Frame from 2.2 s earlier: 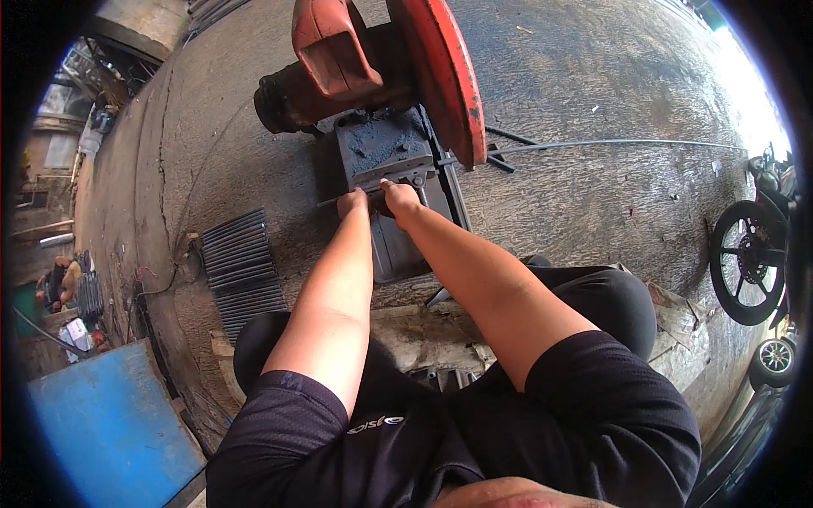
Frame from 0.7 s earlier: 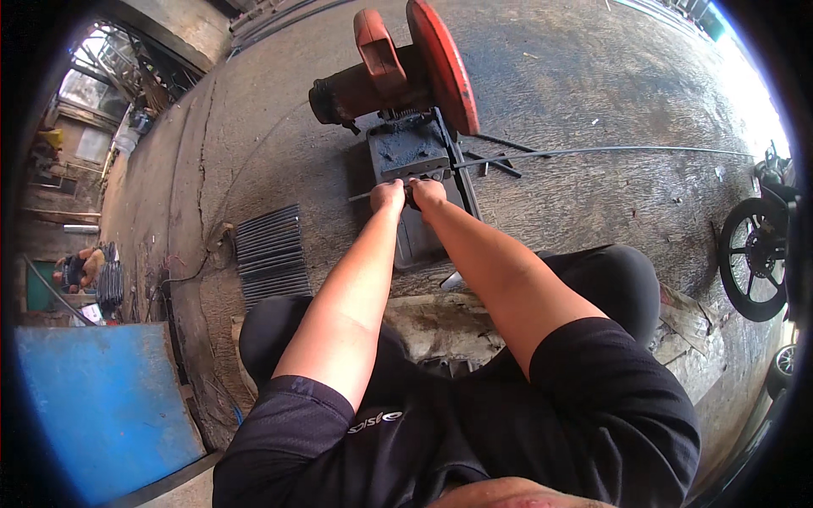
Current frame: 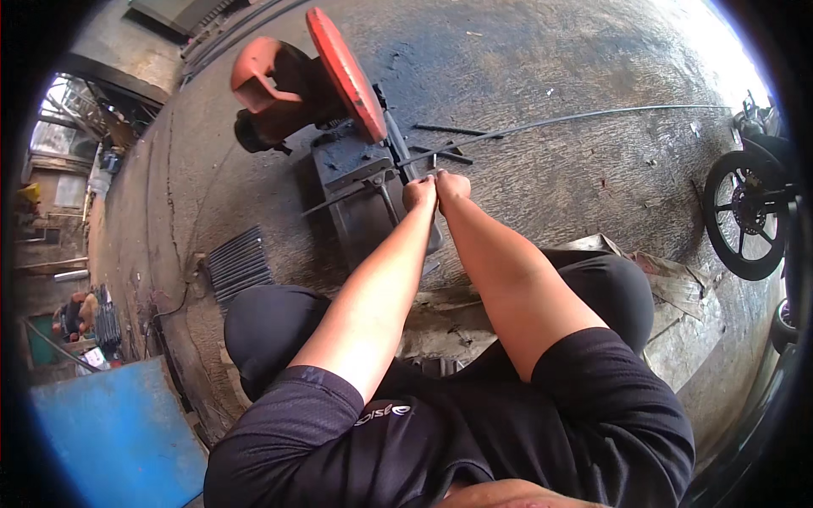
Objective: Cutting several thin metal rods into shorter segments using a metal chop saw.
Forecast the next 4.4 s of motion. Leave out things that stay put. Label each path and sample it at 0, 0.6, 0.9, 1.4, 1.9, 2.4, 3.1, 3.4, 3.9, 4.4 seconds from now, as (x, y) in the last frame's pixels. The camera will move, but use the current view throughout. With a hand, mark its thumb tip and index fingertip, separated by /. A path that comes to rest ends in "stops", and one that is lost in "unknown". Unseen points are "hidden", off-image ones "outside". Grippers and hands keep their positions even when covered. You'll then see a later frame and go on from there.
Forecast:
long thin metal rod: (540, 123) (512, 129) (512, 131) (514, 140) (449, 171) (449, 169) (472, 137) (475, 135) (482, 136) (494, 134)
short metal rod segment: hidden hidden hidden hidden (326, 204) (348, 194) (373, 178) (376, 180) (377, 183) (383, 181)
left hand: (431, 175)/(427, 182) (435, 167)/(438, 173) (441, 170)/(446, 177) (444, 191)/(453, 199) (304, 225)/(314, 214) (302, 219)/(310, 218) (307, 203)/(310, 197) (315, 204)/(321, 202) (327, 206)/(328, 207) (325, 200)/(329, 205)
right hand: (439, 171)/(441, 183) (452, 140)/(452, 154) (446, 149)/(452, 158) (462, 148)/(458, 151) (322, 209)/(329, 216) (361, 183)/(363, 193) (462, 130)/(451, 136) (457, 131)/(456, 140) (447, 136)/(446, 141) (463, 144)/(462, 147)

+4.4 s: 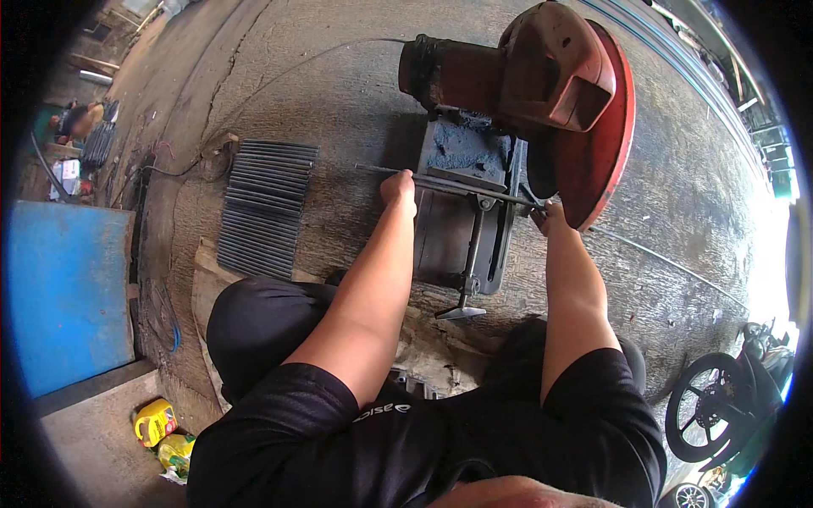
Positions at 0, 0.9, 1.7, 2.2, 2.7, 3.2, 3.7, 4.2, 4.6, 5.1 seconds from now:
long thin metal rod: (594, 229) (600, 232) (607, 234) (601, 231) (605, 232) (598, 230) (597, 229) (598, 229) (600, 229) (616, 237)
right hand: (550, 202)/(547, 204) (567, 203)/(561, 201) (583, 205)/(577, 204) (573, 202)/(566, 202) (507, 207)/(508, 212) (506, 207)/(509, 215) (507, 206)/(508, 211) (504, 208)/(511, 218) (532, 204)/(531, 211) (618, 132)/(652, 117)

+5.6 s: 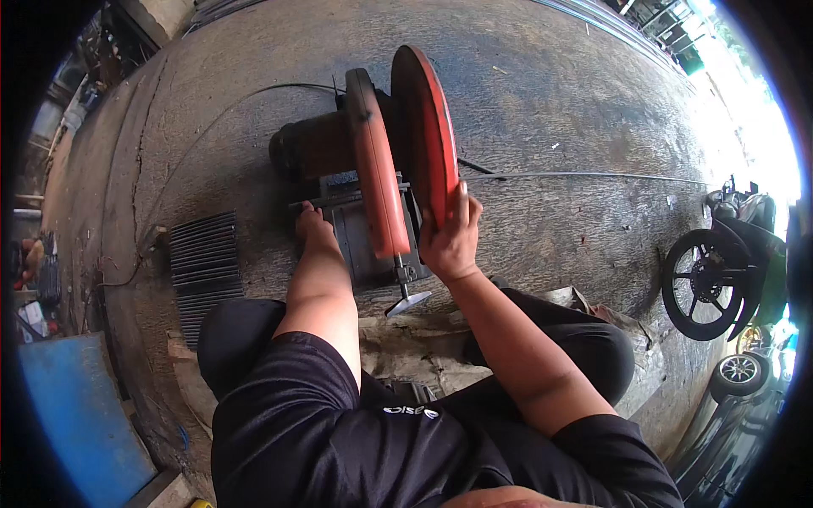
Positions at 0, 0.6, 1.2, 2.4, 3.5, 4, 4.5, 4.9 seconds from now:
long thin metal rod: (521, 175) (513, 176) (508, 176) (518, 177) (541, 175) (534, 174) (531, 174) (526, 173)
left hand: (302, 200)/(308, 207) (313, 209)/(311, 211) (316, 207)/(310, 209) (307, 202)/(309, 206) (304, 201)/(312, 203) (306, 201)/(314, 201) (327, 227)/(320, 228) (325, 235)/(319, 230)
right hand: (432, 211)/(464, 181) (429, 265)/(452, 249) (426, 265)/(447, 250) (428, 245)/(455, 221) (427, 140)/(457, 112) (429, 187)/(459, 152) (425, 220)/(454, 187) (424, 216)/(453, 183)

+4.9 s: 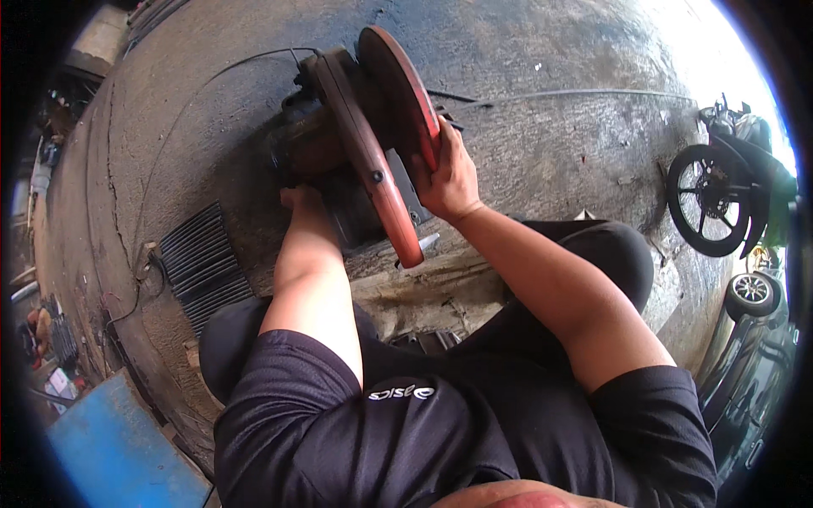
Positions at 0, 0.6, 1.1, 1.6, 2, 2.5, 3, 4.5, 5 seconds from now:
left hand: (315, 200)/(309, 196) (312, 190)/(307, 186) (324, 194)/(318, 189) (348, 187)/(350, 188) (347, 192)/(352, 192) (347, 194)/(353, 195) (327, 195)/(323, 195) (306, 187)/(301, 188) (304, 188)/(298, 188)
right hand: (417, 156)/(441, 115) (415, 153)/(438, 113) (414, 144)/(436, 107) (414, 142)/(433, 103) (410, 145)/(431, 97) (411, 144)/(430, 97) (419, 150)/(439, 103) (424, 158)/(443, 112) (421, 139)/(440, 91)

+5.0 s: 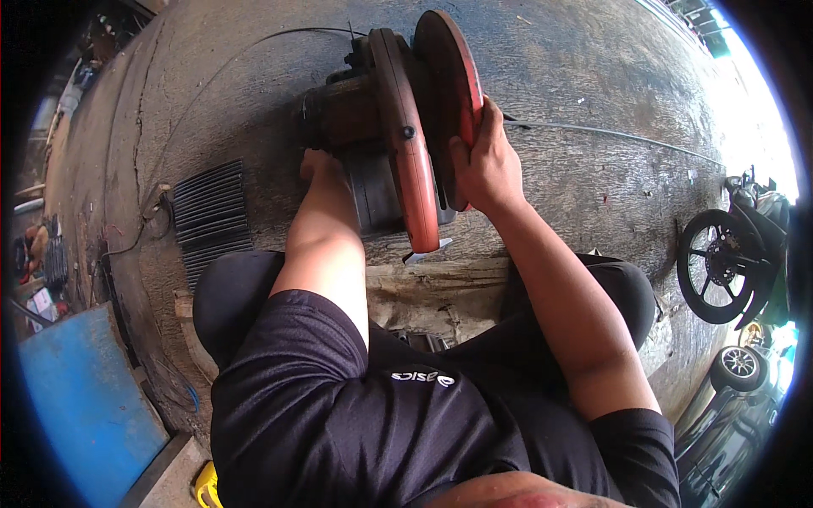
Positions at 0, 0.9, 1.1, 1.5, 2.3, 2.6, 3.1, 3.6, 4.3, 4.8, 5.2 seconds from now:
left hand: (330, 165)/(323, 164) (335, 168)/(325, 165) (334, 169)/(323, 167) (335, 162)/(324, 163) (314, 153)/(318, 154) (314, 152)/(318, 152) (311, 153)/(315, 152) (307, 154)/(311, 153) (306, 153)/(311, 153) (268, 186)/(269, 193) (260, 204)/(266, 207)
right hand: (459, 141)/(488, 100) (457, 148)/(486, 105) (456, 163)/(485, 120) (456, 174)/(485, 133) (457, 171)/(487, 133) (457, 170)/(487, 132) (458, 168)/(487, 131) (458, 169)/(487, 131) (456, 168)/(487, 130) (454, 161)/(485, 124) (456, 145)/(491, 115)

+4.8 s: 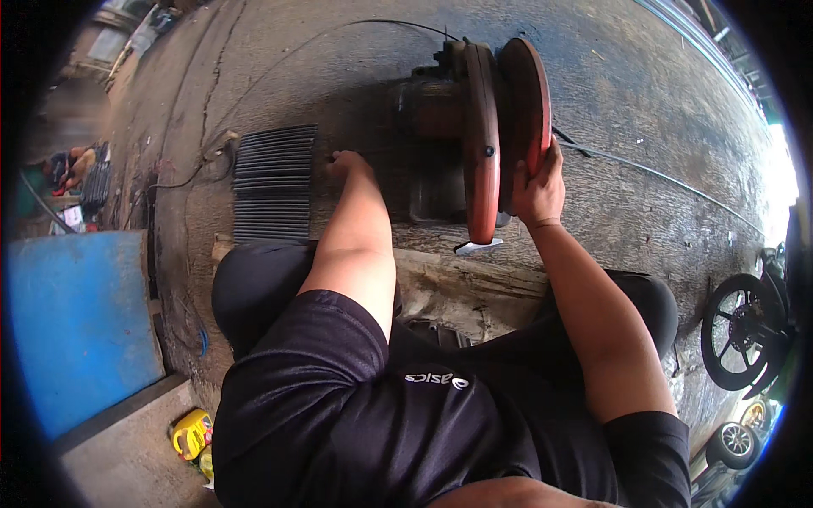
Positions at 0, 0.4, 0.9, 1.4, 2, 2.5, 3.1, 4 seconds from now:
short metal rod segment: (375, 161) (372, 168) (362, 168) (346, 180) (342, 161) stops
vise screw with silver T-handle: (478, 246) (478, 246) (478, 246) hidden hidden (464, 241) (462, 240) (469, 235)
left hand: (337, 155)/(336, 163) (327, 169)/(331, 174) (319, 159)/(326, 159) (316, 165)/(320, 170) (360, 175)/(363, 176) (447, 225)/(447, 234) (449, 211)/(465, 217) (462, 215)/(467, 223)
right hand: (522, 163)/(554, 135) (527, 146)/(561, 126) (389, 179)/(395, 160) (386, 200)/(392, 193) (380, 211)/(382, 198) (462, 259)/(460, 250) (473, 239)/(472, 231) (467, 228)/(478, 235)

